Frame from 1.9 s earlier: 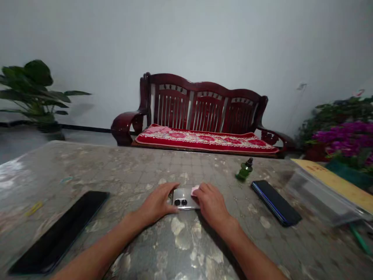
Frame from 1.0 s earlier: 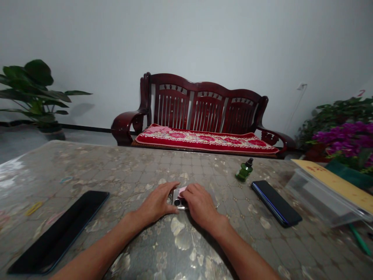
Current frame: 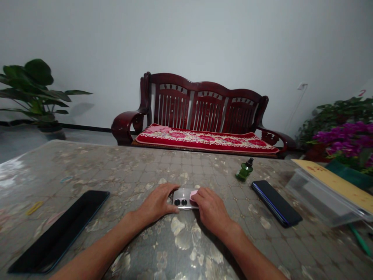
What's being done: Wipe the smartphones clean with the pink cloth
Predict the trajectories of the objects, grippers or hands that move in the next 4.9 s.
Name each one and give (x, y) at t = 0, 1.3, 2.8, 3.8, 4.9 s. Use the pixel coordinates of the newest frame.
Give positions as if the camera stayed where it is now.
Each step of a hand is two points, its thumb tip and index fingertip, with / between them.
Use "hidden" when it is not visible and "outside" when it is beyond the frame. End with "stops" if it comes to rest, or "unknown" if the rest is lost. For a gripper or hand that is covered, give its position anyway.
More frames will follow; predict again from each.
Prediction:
silver smartphone: (189, 199) (191, 199) (191, 191) (191, 189) (183, 192)
pink cloth: (194, 194) (204, 190) (204, 185) (203, 185) (205, 191)
left hand: (179, 209)/(181, 189) (178, 207)/(180, 192) (183, 196)/(185, 195) (180, 193)/(180, 194) (179, 179)/(195, 180)
right hand: (196, 201)/(192, 202) (209, 195)/(202, 195) (209, 191)/(200, 188) (205, 186)/(202, 187) (198, 193)/(196, 196)

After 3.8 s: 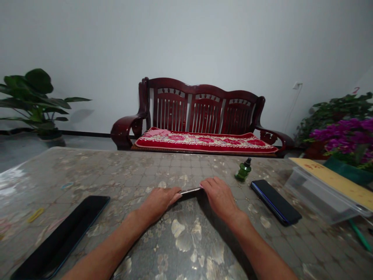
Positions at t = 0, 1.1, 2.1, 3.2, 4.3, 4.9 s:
silver smartphone: (191, 191) (182, 194) (175, 195) (180, 190) (194, 210) (193, 214)
pink cloth: (202, 187) (204, 192) (186, 205) (180, 212) (197, 183) (189, 196)
left hand: (179, 196)/(180, 197) (177, 181)/(194, 182) (165, 186)/(180, 182) (168, 182)/(193, 183) (183, 189)/(205, 199) (183, 192)/(204, 203)
right hand: (204, 188)/(201, 189) (197, 194)/(195, 197) (188, 213)/(180, 207) (186, 219)/(178, 220) (198, 189)/(192, 186) (195, 198)/(186, 196)

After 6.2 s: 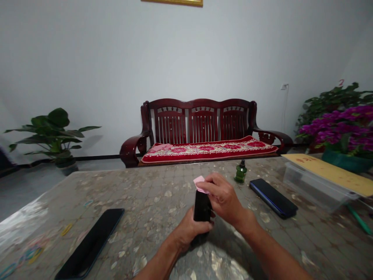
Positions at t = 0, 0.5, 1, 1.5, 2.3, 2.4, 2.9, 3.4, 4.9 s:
silver smartphone: (202, 210) (200, 212) (201, 214) (195, 209) (187, 200) (185, 199) (187, 200) (183, 199) (183, 203)
pink cloth: (200, 184) (202, 183) (201, 180) (190, 194) (186, 217) (188, 213) (189, 208) (186, 214) (192, 206)
left hand: (214, 226)/(211, 212) (212, 222)/(210, 209) (195, 201)/(209, 208) (182, 192)/(202, 197) (173, 188)/(193, 185) (171, 189)/(191, 184) (174, 189)/(196, 187) (170, 188)/(190, 184) (182, 187)/(183, 182)
right hand: (207, 188)/(197, 187) (208, 188)/(197, 185) (204, 186)/(196, 183) (196, 197)/(187, 195) (195, 223)/(185, 225) (194, 219)/(186, 221) (195, 213)/(188, 214) (192, 219)/(184, 220) (188, 208)/(185, 214)

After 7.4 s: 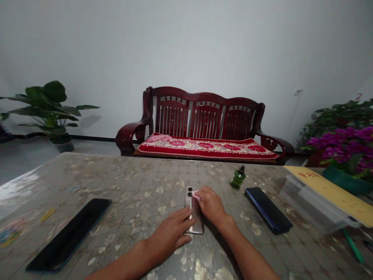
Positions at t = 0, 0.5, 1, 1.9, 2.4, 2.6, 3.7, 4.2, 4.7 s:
pink cloth: (197, 195) (195, 197) (194, 193) (194, 194) (187, 188) (195, 186) (193, 193) (195, 195) (197, 193)
left hand: (190, 239)/(198, 222) (188, 233)/(199, 225) stops
right hand: (201, 194)/(195, 196) (196, 201)/(193, 202) (196, 198)/(191, 196) (197, 197)/(192, 197) (192, 191)/(186, 191) (196, 190)/(193, 192) (197, 195)/(191, 195) (198, 197)/(193, 199) (201, 198)/(196, 199)

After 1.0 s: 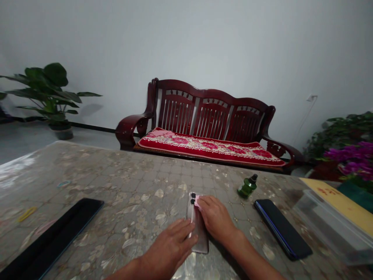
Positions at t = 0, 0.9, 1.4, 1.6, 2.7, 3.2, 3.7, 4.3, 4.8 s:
pink cloth: (198, 201) (198, 202) (190, 195) (199, 193) (197, 201) (199, 203) (201, 201) (198, 195) (190, 201)
right hand: (201, 207)/(195, 204) (202, 206)/(196, 205) (196, 199)/(189, 197) (200, 197)/(196, 199) (201, 203)/(195, 203) (203, 206)/(197, 208) (206, 207)/(200, 207) (202, 196)/(195, 196) (192, 208)/(190, 210)

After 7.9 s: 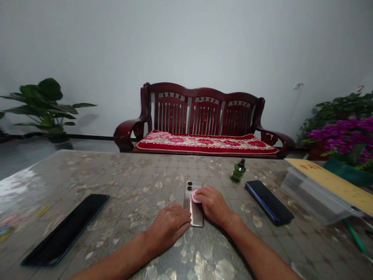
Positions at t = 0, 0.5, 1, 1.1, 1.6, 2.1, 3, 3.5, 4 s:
pink cloth: (196, 197) (204, 196) (213, 188) (211, 187) (210, 187) (200, 196) (195, 192) (199, 199) (200, 203)
left hand: (190, 222)/(192, 226) (178, 197)/(195, 191) (180, 200)/(200, 190) (178, 203)/(195, 189) (183, 211)/(186, 196) (180, 213)/(184, 199) (182, 210)/(187, 201) stops
right hand: (200, 201)/(194, 205) (211, 200)/(201, 200) (215, 191)/(208, 190) (215, 190)/(208, 189) (213, 189)/(206, 189) (202, 199)/(198, 201) (199, 198)/(193, 198) (203, 205)/(195, 202) (204, 210)/(197, 207)

